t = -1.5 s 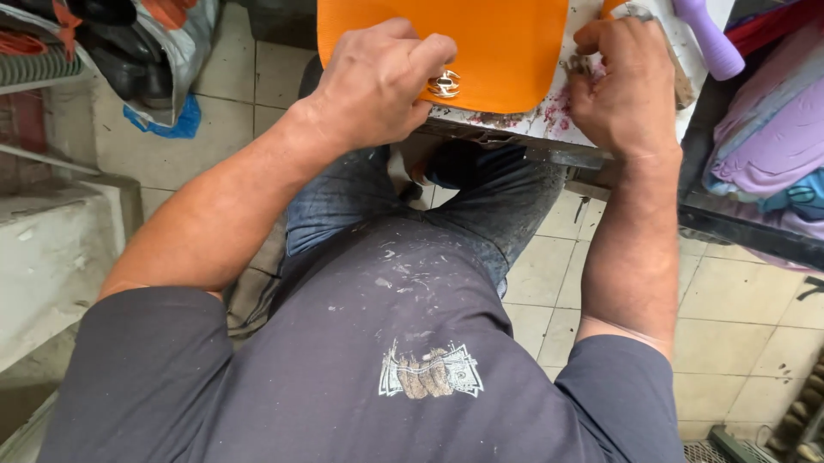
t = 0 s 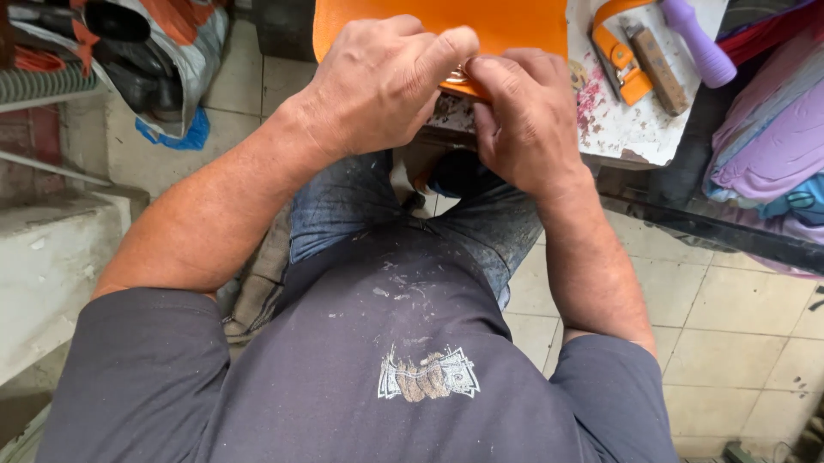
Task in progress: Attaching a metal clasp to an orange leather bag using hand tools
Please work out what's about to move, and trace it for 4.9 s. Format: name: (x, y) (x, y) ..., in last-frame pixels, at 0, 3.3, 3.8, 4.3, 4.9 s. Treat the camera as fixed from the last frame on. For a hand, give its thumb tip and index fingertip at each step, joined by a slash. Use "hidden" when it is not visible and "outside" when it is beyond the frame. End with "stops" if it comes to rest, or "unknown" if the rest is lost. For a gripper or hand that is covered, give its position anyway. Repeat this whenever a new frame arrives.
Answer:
orange leather bag: (444, 32) hidden outside outside outside
right hand: (477, 95)/(474, 64) outside outside outside outside

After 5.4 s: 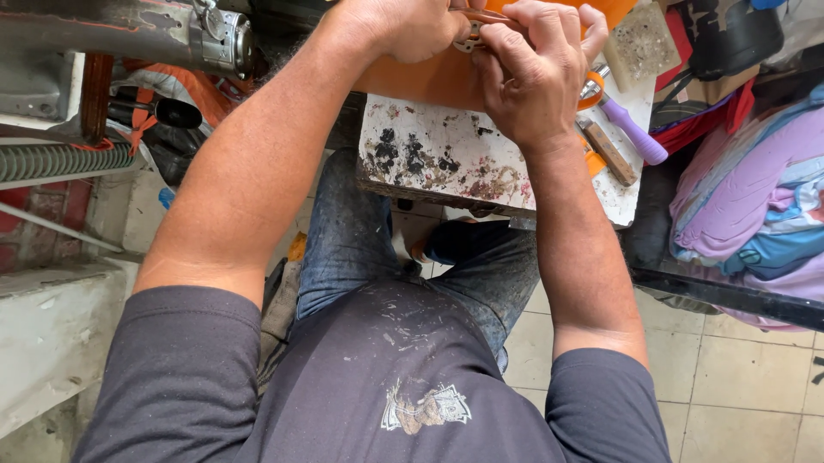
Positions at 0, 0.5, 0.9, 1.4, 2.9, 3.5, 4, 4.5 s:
orange leather bag: (457, 62) (459, 63) (464, 66) (467, 77) (438, 148) stops
gold oval clasp backplate: (469, 36) (469, 34) (470, 40) (471, 63) hidden hidden hidden hidden
left hand: (463, 22)/(470, 27) (465, 32)/(466, 20) (465, 35)/(466, 28) (463, 61)/(456, 43) (430, 180)/(441, 175) (432, 175)/(439, 175) (435, 175)/(436, 172) (430, 180)/(437, 169)
right hand: (482, 39)/(484, 37) (483, 29)/(486, 29) (483, 52)/(506, 10) (493, 70)/(489, 45) (459, 190)/(454, 173) (461, 192)/(451, 172) (461, 182)/(453, 178) (469, 174)/(455, 170)

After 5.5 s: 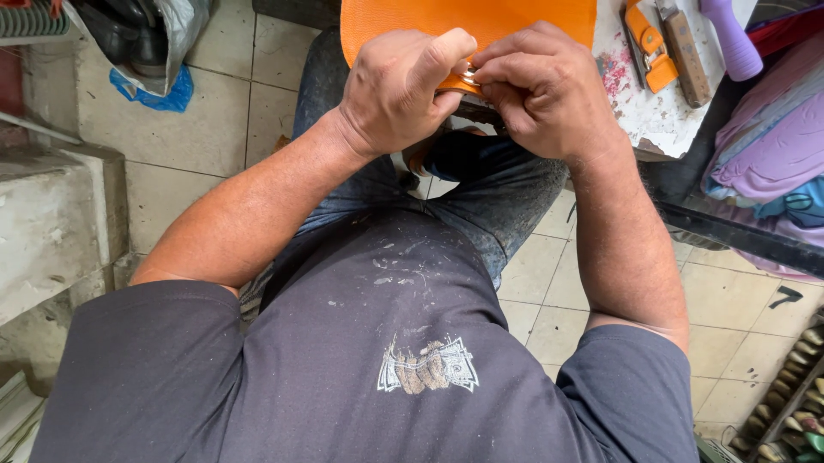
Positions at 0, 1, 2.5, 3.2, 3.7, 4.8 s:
orange leather bag: (467, 26) outside (444, 119) (447, 100) stops
left hand: (447, 72)/(464, 43) outside (478, 38)/(461, 32) (482, 36)/(467, 22) (464, 29)/(472, 25) (473, 40)/(473, 23)
right hand: (481, 76)/(477, 83) outside (494, 38)/(505, 28) (485, 41)/(496, 36) (489, 51)/(495, 36) (487, 53)/(493, 38)

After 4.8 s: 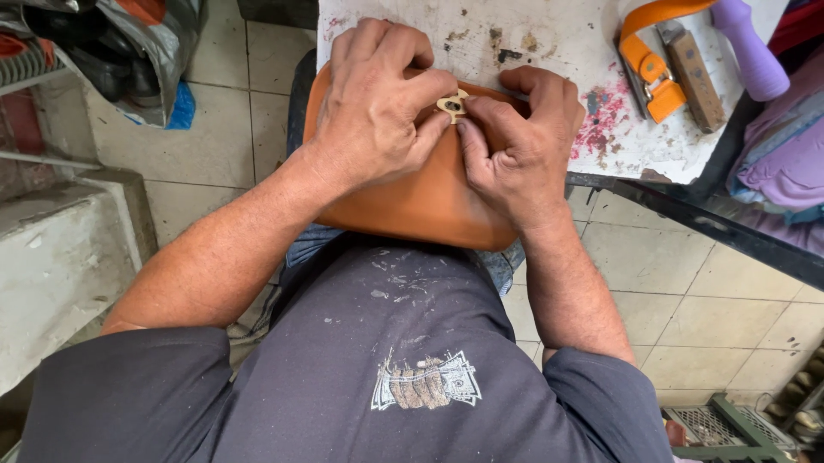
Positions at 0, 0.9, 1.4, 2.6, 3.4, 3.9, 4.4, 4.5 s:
left hand: (446, 107)/(443, 94) (450, 110)/(444, 105) (454, 111)/(444, 101) (448, 112)/(441, 107) (448, 115)/(443, 95) (447, 122)/(435, 103) stops
right hand: (463, 117)/(467, 104) (651, 99)/(682, 57) (631, 75)/(616, 59) (635, 66)/(621, 43) (477, 98)/(467, 95) (476, 95)/(466, 63) (469, 104)/(452, 71) (468, 104)/(454, 78)

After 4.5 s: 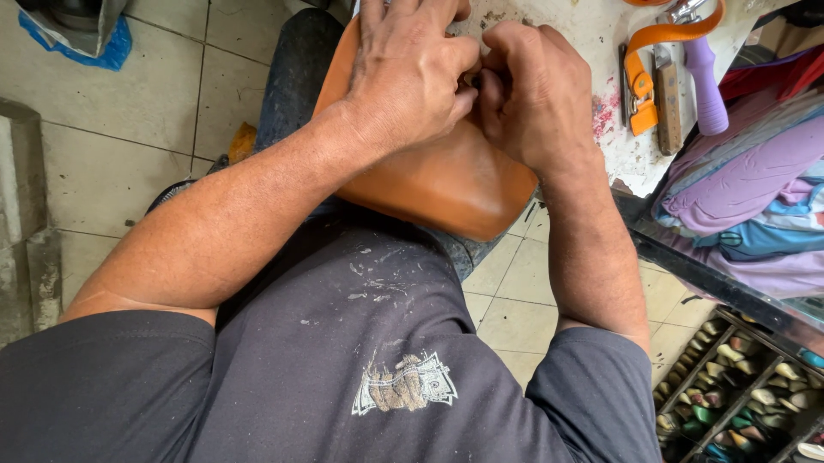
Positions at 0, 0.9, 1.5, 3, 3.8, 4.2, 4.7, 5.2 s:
orange leather bag: (435, 154) (428, 155) (430, 153) (435, 145) (443, 148) (431, 152) (427, 138) (433, 145)
gold oval clasp backplate: (470, 81) (470, 87) (472, 81) (475, 84) (478, 84) (480, 84) (492, 79) (494, 85)
left hand: (474, 89)/(459, 74) (471, 89)/(457, 76) (472, 91)/(456, 80) (474, 87)/(462, 79) (482, 88)/(470, 75) (476, 88)/(466, 73) (463, 103)/(453, 26) (465, 101)/(448, 45)
right hand: (498, 79)/(496, 47) (498, 68)/(506, 52) (491, 67)/(483, 51) (539, 56)/(547, 50) (581, 69)/(588, 59) (485, 100)/(528, 59) (495, 103)/(529, 55) (494, 96)/(512, 67)

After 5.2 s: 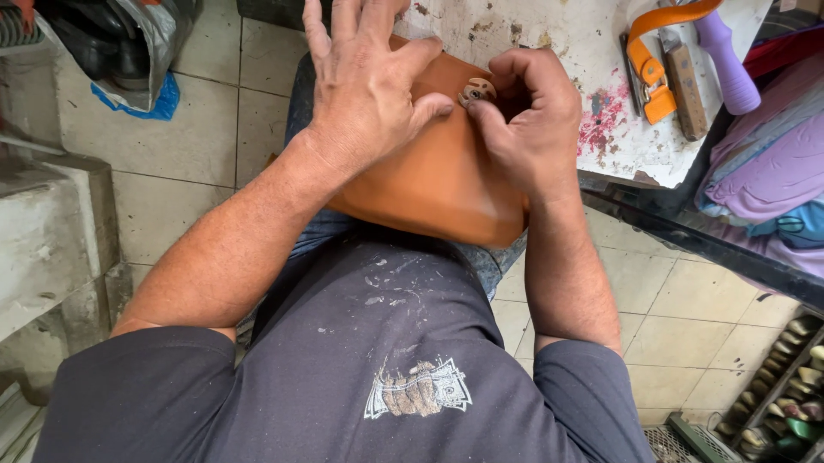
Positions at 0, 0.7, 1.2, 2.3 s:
orange leather bag: (427, 157) (439, 153) (439, 158) (497, 162)
gold oval clasp backplate: (476, 94) (522, 54) (527, 43) (527, 43)
left hand: (455, 112)/(430, 62) (450, 116)/(414, 77) (447, 106)/(425, 60) (473, 110)/(441, 127)
right hand: (482, 103)/(494, 74) (534, 68)/(538, 64) (489, 114)/(525, 87) (486, 126)/(475, 123)

